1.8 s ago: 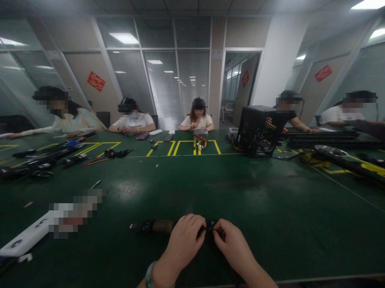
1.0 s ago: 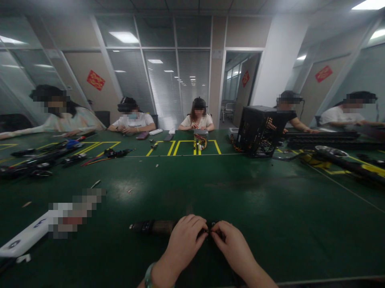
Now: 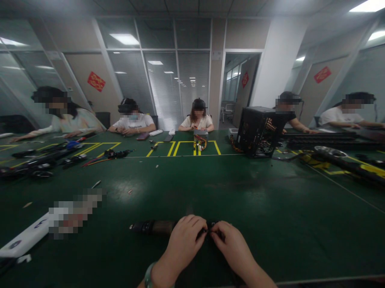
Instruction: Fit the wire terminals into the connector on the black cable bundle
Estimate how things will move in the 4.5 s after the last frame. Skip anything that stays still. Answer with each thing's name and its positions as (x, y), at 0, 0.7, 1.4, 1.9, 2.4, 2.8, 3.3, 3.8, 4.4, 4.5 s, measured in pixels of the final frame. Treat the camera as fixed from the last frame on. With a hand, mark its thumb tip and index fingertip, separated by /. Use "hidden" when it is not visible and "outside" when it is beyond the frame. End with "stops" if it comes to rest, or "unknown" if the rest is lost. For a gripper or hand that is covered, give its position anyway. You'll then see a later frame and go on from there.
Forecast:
black cable bundle with connector: (168, 227) (168, 228) (168, 228) (168, 227) (168, 228) (168, 228) (168, 228) (168, 227) (172, 207) (173, 204)
left hand: (203, 233)/(207, 231) (203, 232)/(206, 229) (202, 232)/(206, 228) (201, 231)/(207, 226) (202, 232)/(206, 227) (202, 233)/(207, 230) (201, 232)/(206, 231) (201, 231)/(206, 231) (202, 206)/(205, 204) (202, 203)/(205, 201)
right hand: (216, 234)/(213, 236) (216, 234)/(213, 236) (216, 234)/(213, 236) (216, 234)/(213, 237) (216, 234)/(213, 237) (216, 234)/(213, 237) (216, 234)/(213, 236) (215, 233)/(212, 235) (210, 206)/(208, 208) (210, 203)/(208, 204)

